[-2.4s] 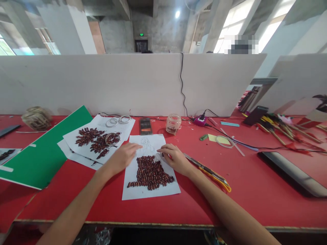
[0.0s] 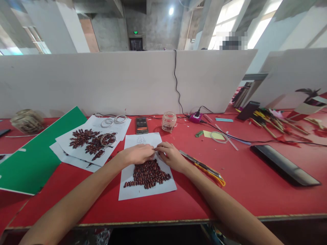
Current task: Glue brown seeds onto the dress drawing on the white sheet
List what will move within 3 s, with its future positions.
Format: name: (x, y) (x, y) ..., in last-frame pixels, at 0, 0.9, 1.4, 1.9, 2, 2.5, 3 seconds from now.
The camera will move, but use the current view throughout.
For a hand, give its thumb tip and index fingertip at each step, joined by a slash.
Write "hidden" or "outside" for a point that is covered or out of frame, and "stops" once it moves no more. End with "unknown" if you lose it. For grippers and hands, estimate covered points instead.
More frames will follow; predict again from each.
left hand: (151, 157)/(148, 160) (143, 146)/(146, 149) (151, 163)/(155, 152) (155, 171)/(154, 150) (154, 171)/(154, 150) (132, 150)/(134, 149) (113, 163)/(114, 168)
right hand: (160, 151)/(153, 151) (147, 170)/(147, 170) (155, 156)/(155, 158) (153, 161)/(153, 163) (153, 161)/(154, 164) (157, 150)/(152, 152) (159, 147)/(153, 150)

